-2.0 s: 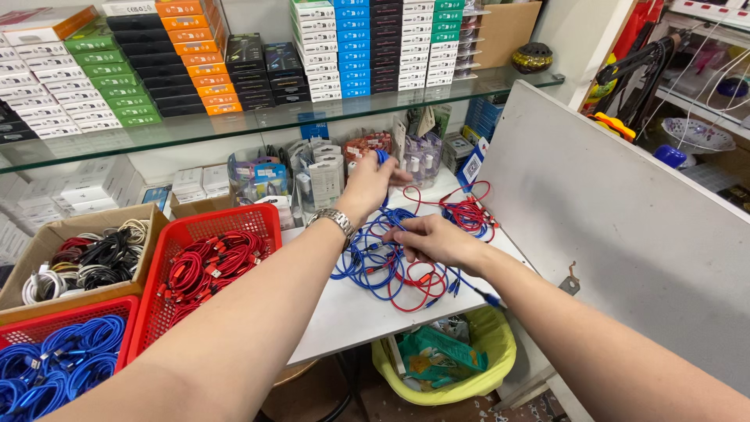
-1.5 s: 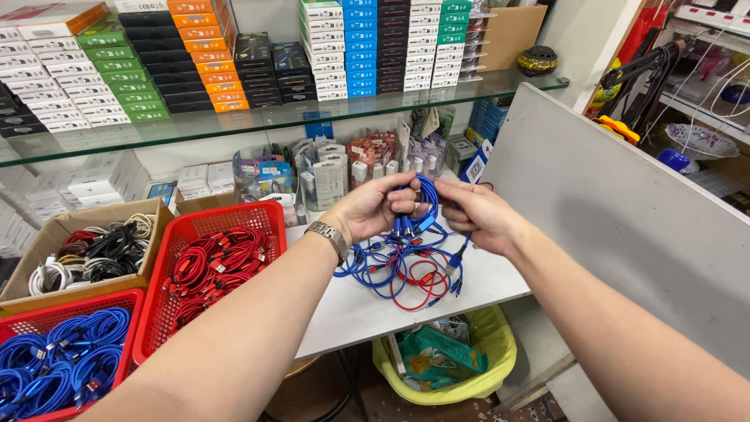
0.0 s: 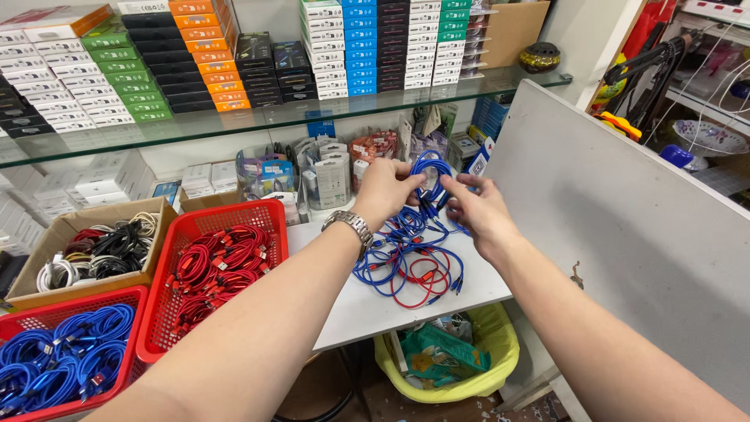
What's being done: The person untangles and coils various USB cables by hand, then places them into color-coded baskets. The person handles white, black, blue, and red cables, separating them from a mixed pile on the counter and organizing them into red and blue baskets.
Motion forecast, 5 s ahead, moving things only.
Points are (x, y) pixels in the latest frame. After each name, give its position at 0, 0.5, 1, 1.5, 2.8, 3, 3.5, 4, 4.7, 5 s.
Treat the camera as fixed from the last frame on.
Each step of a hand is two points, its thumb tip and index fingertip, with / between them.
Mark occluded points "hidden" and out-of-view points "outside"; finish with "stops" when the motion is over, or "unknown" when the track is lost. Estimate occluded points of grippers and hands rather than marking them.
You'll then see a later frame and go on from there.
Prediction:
blue USB cable: (430, 179) (421, 170) (430, 169) (435, 175) (275, 263) (204, 285) (85, 338) (74, 340) (98, 333) hidden
left hand: (425, 176)/(423, 182) (416, 167)/(410, 164) (416, 174)/(415, 178) (426, 184)/(423, 188) (264, 256)/(247, 245) (197, 275)/(185, 272) (91, 330)/(76, 331) (82, 323)/(70, 317) (337, 231)/(340, 230) (418, 220)/(414, 221)
right hand: (447, 178)/(452, 181) (433, 176)/(431, 188) (432, 196)/(430, 200) (443, 182)/(440, 179) (289, 257)/(296, 241) (234, 273)/(241, 260) (119, 345)/(124, 323) (119, 343)/(125, 327) (338, 251)/(346, 242) (428, 236)/(429, 229)

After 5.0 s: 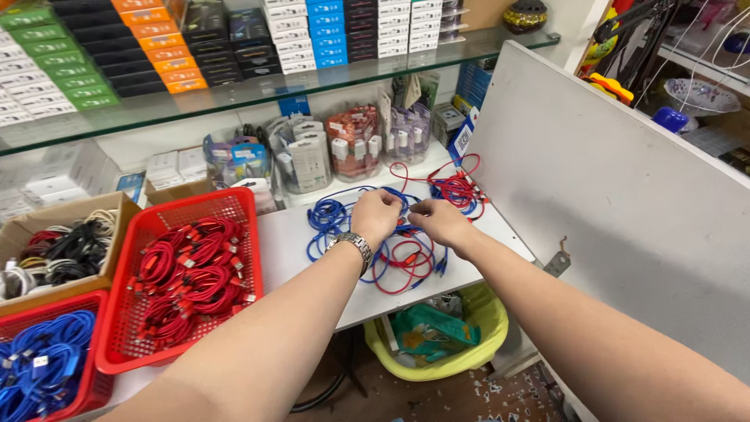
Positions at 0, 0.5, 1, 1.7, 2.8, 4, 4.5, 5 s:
red multi-head USB cable: (451, 184) (449, 179) (412, 174) (409, 114) (392, 68) (499, 192) (506, 151) (523, 188)
left hand: (400, 202)/(396, 203) (443, 194)/(437, 188) (408, 166)/(417, 190) (411, 154)/(406, 145) (387, 103)/(391, 110) (485, 112)/(492, 128) (468, 125)/(470, 147) (510, 169)/(509, 179)
right hand: (412, 218)/(413, 210) (447, 209)/(448, 198) (424, 175)/(424, 185) (459, 103)/(454, 114) (439, 74)/(433, 85) (541, 197)/(520, 216) (521, 179)/(523, 192) (516, 150)/(516, 163)

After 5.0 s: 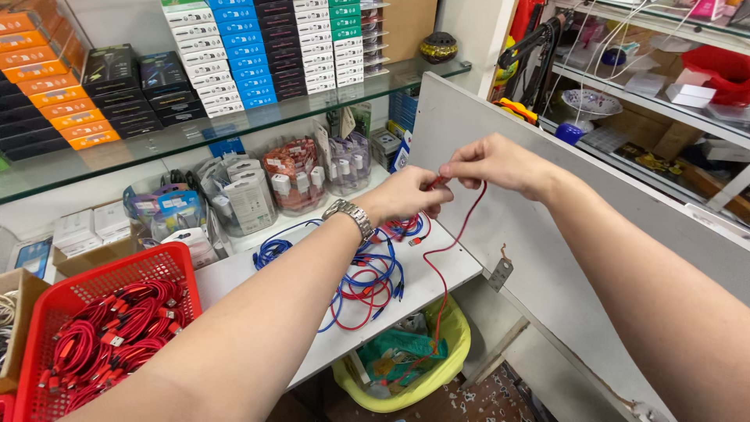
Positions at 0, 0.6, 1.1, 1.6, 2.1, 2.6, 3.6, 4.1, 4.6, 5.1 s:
red multi-head USB cable: (459, 205) (442, 195) (438, 203) (425, 157) (407, 165) (353, 214) (384, 192) (410, 192) (382, 192) (411, 211)
left hand: (445, 189)/(446, 198) (365, 144)/(380, 154) (419, 198)/(418, 219) (379, 185)/(387, 204) (357, 142)/(366, 154) (353, 128)/(370, 131) (377, 139)/(392, 147) (402, 157)/(413, 170) (379, 153)/(394, 168) (416, 181)/(420, 200)
right hand: (446, 171)/(449, 183) (497, 219)/(497, 241) (469, 198)/(457, 210) (478, 148)/(468, 158) (452, 183)/(444, 192) (366, 244)/(362, 265) (393, 214)/(378, 234) (437, 170)/(431, 177) (402, 227)/(386, 240) (453, 186)/(443, 192)

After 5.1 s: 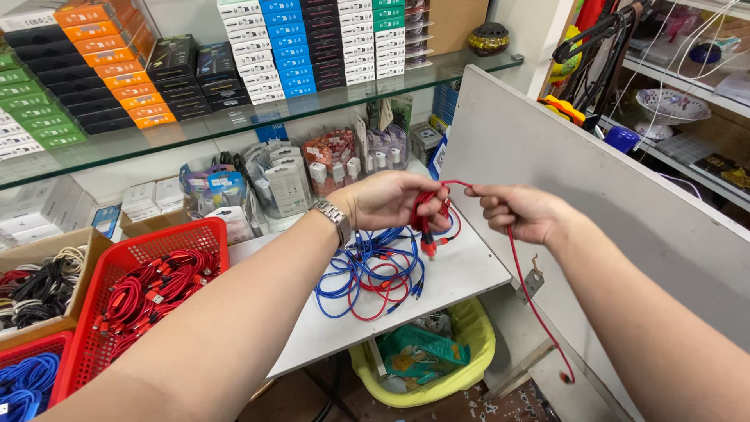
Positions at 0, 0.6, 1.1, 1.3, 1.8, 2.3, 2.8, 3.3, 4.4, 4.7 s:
red multi-head USB cable: (431, 209) (403, 189) (421, 210) (427, 165) (415, 194) (424, 178) (404, 185) (409, 207) (380, 204) (357, 214)
left hand: (436, 178)/(439, 198) (401, 152)/(419, 174) (429, 177)/(432, 197) (414, 128)/(425, 134) (416, 182)/(414, 196) (414, 138)/(417, 154) (400, 149)/(411, 163) (416, 173)/(422, 195) (378, 197)/(364, 196) (356, 201)/(355, 204)
right hand: (479, 186)/(469, 192) (418, 232)/(402, 242) (481, 190)/(473, 195) (465, 209)/(456, 217) (427, 210)/(418, 222) (450, 200)/(443, 202) (405, 203)/(403, 199) (424, 201)/(428, 193) (399, 197)/(393, 202) (378, 202)/(371, 205)

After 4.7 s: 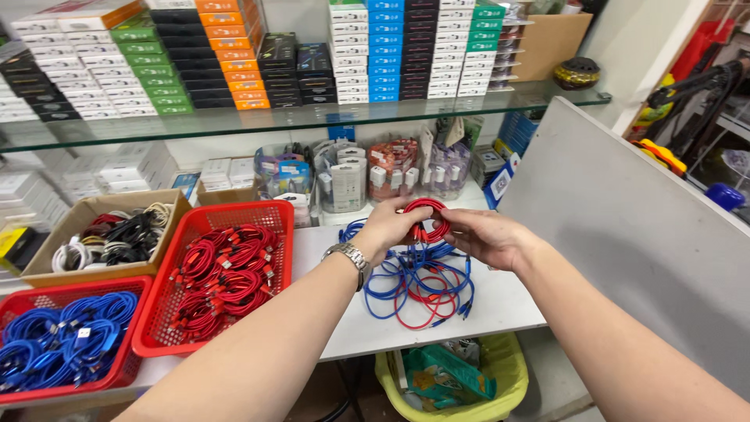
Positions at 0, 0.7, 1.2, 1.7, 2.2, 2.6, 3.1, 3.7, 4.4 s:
red multi-head USB cable: (425, 220) (274, 252) (195, 283) (211, 263) (195, 297) stops
blue multi-head USB cable: hidden (438, 238) (438, 238) (438, 238) (438, 238) (438, 238) (451, 235) (483, 148) (475, 166)
left hand: (426, 208)/(422, 211) (258, 247)/(255, 244) (179, 297)/(161, 292) (201, 259)/(192, 255) (371, 217)/(367, 215) (454, 226)/(461, 219) (434, 241)/(424, 212) (428, 172)/(423, 171) (369, 182)/(366, 178)
right hand: (447, 213)/(438, 215) (289, 246)/(292, 251) (214, 269)/(212, 262) (222, 261)/(223, 253) (378, 219)/(379, 222) (473, 238)/(480, 228) (469, 229)/(462, 236) (552, 130)/(539, 133) (572, 132)/(559, 134)

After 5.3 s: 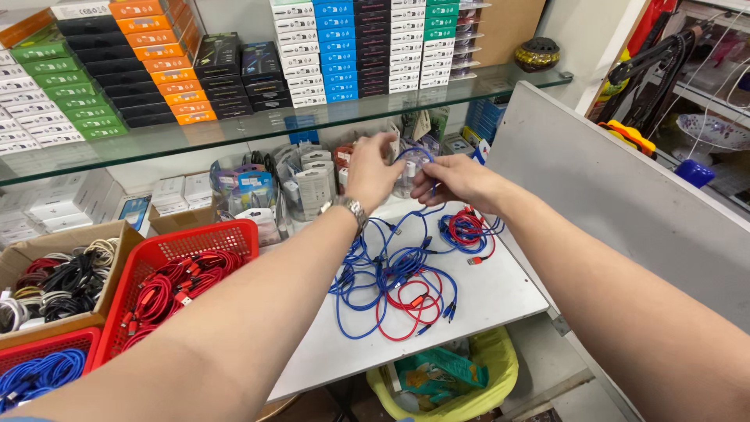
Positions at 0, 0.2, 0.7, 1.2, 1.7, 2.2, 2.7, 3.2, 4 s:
blue multi-head USB cable: (420, 176) (421, 168) (431, 172) (410, 155) (401, 187) (435, 169) (489, 220) (517, 254) (527, 274)
left hand: (404, 162)/(393, 138) (419, 211)/(402, 213) (413, 205)/(420, 213) (389, 44)/(408, 53) (427, 136)/(440, 144) (371, 236)/(370, 255) (525, 178)/(512, 198) (532, 225)/(543, 238) (536, 236)/(528, 254)
right hand: (425, 163)/(415, 178) (445, 142)/(431, 156) (476, 139)/(458, 151) (479, 211)/(468, 220) (441, 194)/(446, 170) (519, 113)/(522, 113) (507, 183)/(500, 199) (563, 212)/(542, 205) (537, 258)/(520, 256)

